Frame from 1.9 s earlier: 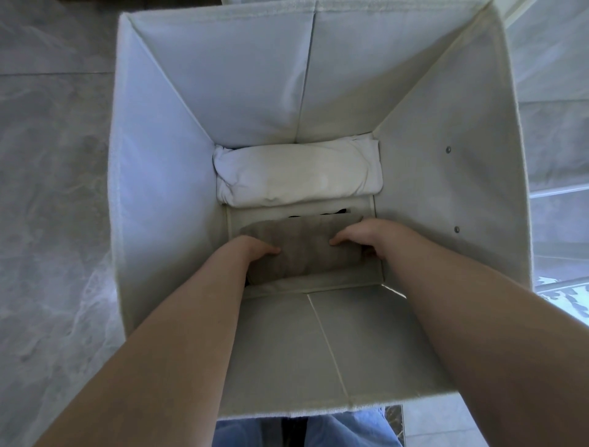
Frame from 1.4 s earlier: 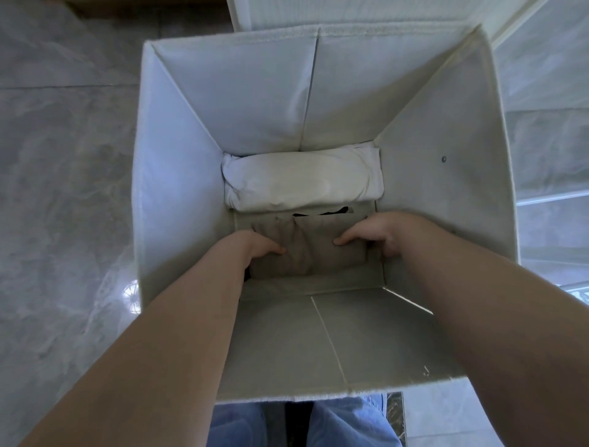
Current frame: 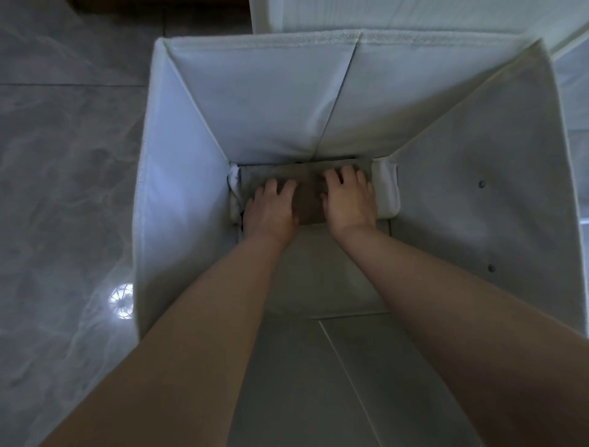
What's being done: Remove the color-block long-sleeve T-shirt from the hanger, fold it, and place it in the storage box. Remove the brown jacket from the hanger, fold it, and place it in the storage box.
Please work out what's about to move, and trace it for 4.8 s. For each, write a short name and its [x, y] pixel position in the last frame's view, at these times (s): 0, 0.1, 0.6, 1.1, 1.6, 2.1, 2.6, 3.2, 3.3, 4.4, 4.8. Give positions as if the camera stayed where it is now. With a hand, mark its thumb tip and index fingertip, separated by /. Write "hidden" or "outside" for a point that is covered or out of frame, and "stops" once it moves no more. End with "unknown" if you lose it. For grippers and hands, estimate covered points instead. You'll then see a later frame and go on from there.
folded gray-brown T-shirt: [307, 192] [307, 191] [326, 197] [326, 197] [326, 197] [326, 197] [326, 197] [326, 197] hidden hidden hidden
left hand: [293, 213]/[293, 181] [294, 221]/[296, 185] [253, 248]/[267, 208] unknown
right hand: [326, 191]/[329, 173] [329, 196]/[327, 174] [423, 283]/[394, 209] unknown

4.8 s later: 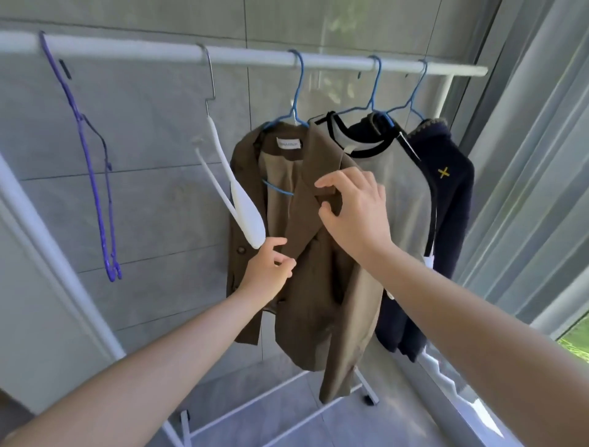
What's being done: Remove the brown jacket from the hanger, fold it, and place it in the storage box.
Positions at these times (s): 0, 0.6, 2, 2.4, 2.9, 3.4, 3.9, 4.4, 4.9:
brown jacket: [308, 253] [305, 255] [303, 235] [336, 307] [337, 378] outside outside outside outside
blue wire hanger: [294, 136] [294, 136] [330, 121] [353, 205] [343, 303] [241, 384] [115, 386] [72, 376] outside
left hand: [291, 258]/[286, 239] [280, 257]/[275, 242] [295, 284]/[279, 268] [314, 315]/[296, 296] [260, 425]/[240, 409] outside outside unknown
right hand: [330, 202]/[322, 184] [323, 166]/[339, 138] [356, 135]/[352, 146] [383, 223]/[382, 233] [397, 330]/[454, 349] outside outside/[204, 382] [256, 360]/[230, 314] [251, 364]/[209, 356]

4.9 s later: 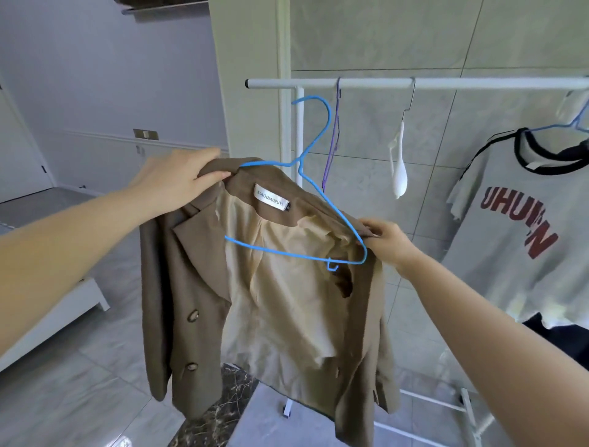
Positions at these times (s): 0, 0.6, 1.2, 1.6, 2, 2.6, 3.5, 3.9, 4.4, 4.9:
brown jacket: [267, 290] [244, 325] [249, 321] [275, 321] [326, 333] [399, 321] [386, 303] [367, 324] [293, 356] [159, 387]
blue wire hanger: [293, 189] [325, 220] [348, 247] [405, 268] [494, 272] [505, 152] [488, 151] [512, 137] [482, 161] hidden
left hand: [227, 170]/[206, 174] [253, 211]/[246, 221] [231, 202]/[228, 214] [294, 216]/[291, 224] [354, 223]/[348, 231] [405, 225]/[404, 233] [399, 218]/[398, 227] [376, 214]/[375, 222] [298, 215]/[301, 230] [149, 228]/[145, 249]
right hand: [366, 247]/[349, 229] [351, 201]/[366, 231] [377, 214]/[396, 248] [445, 256]/[448, 275] [551, 268]/[546, 276] [518, 164]/[501, 156] [500, 153]/[490, 152] [506, 145]/[515, 118] [321, 271]/[303, 224] [197, 314]/[207, 315]

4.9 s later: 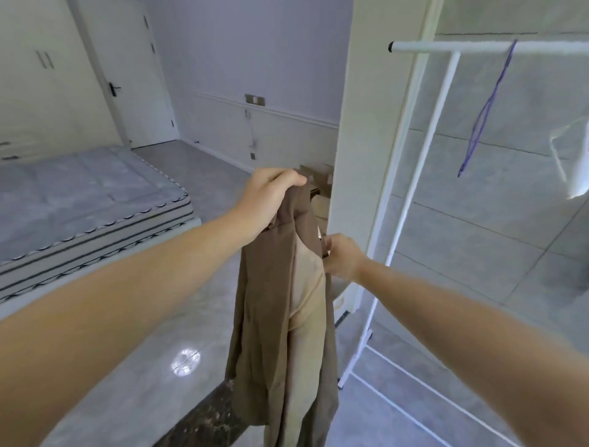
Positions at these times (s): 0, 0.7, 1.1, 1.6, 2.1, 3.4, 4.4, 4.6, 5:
brown jacket: [283, 318] [203, 262] [172, 251] [101, 254] [51, 240] outside [1, 178] outside outside
left hand: [304, 177]/[298, 196] [157, 205]/[153, 188] [88, 217]/[88, 215] outside outside outside outside outside outside
right hand: [311, 268]/[320, 271] [237, 203]/[231, 203] [197, 182]/[185, 172] [133, 185]/[131, 187] [95, 186]/[98, 185] [20, 144]/[10, 138] [31, 150]/[35, 151] [30, 150]/[35, 151] [12, 143]/[18, 143]

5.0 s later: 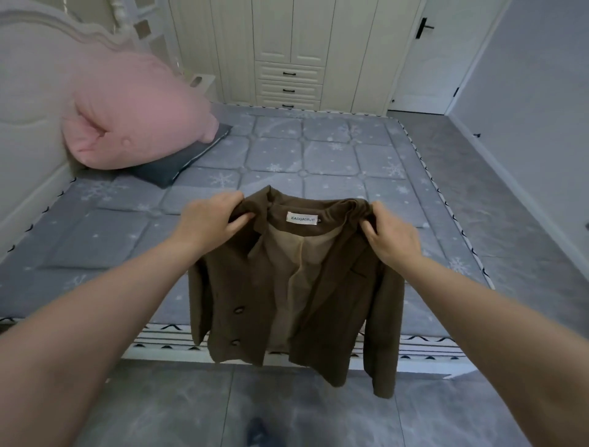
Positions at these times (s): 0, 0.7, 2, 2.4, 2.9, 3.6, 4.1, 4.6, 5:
brown jacket: [294, 281] [294, 244] [288, 256] [288, 253] [288, 247] stops
left hand: [250, 215]/[237, 214] [260, 162]/[254, 166] [265, 196]/[259, 197] [262, 196]/[256, 200] [271, 213]/[271, 207] [271, 255]/[266, 253] [289, 254]/[286, 256] [277, 268]/[275, 265] [261, 281]/[258, 278]
right hand: [364, 219]/[374, 220] [350, 175]/[353, 177] [321, 202]/[324, 204] [319, 198]/[322, 201] [300, 233]/[307, 221] [296, 271]/[300, 263] [290, 279]/[293, 264] [279, 278]/[282, 276] [276, 280]/[277, 288]

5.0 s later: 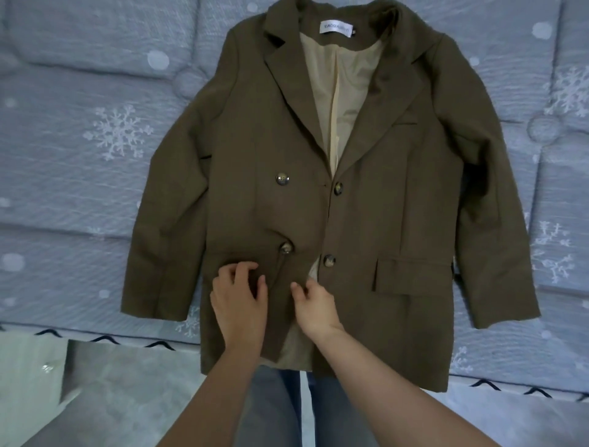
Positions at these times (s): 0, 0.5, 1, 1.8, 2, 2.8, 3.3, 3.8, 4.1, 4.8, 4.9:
brown jacket: [329, 194] [322, 204] [319, 221] [321, 218] [324, 213] [316, 202] [300, 199] [283, 201] [241, 189] [217, 172] [213, 171]
left hand: [261, 278]/[254, 269] [263, 327]/[258, 282] [281, 319]/[292, 284] [277, 314]/[289, 284] [266, 298]/[270, 282] [160, 241]/[139, 218] [146, 218]/[147, 212] [63, 182]/[43, 168] [34, 161]/[44, 171] [38, 152]/[44, 165] [31, 151]/[44, 159]
right hand: [293, 282]/[294, 295] [320, 328]/[320, 331] [318, 330]/[334, 289] [298, 313]/[304, 270] [288, 303]/[287, 265] [196, 234]/[200, 213] [150, 210]/[180, 199] [103, 183]/[151, 190] [70, 156]/[82, 171] [69, 155]/[77, 163] [59, 159]/[73, 170]

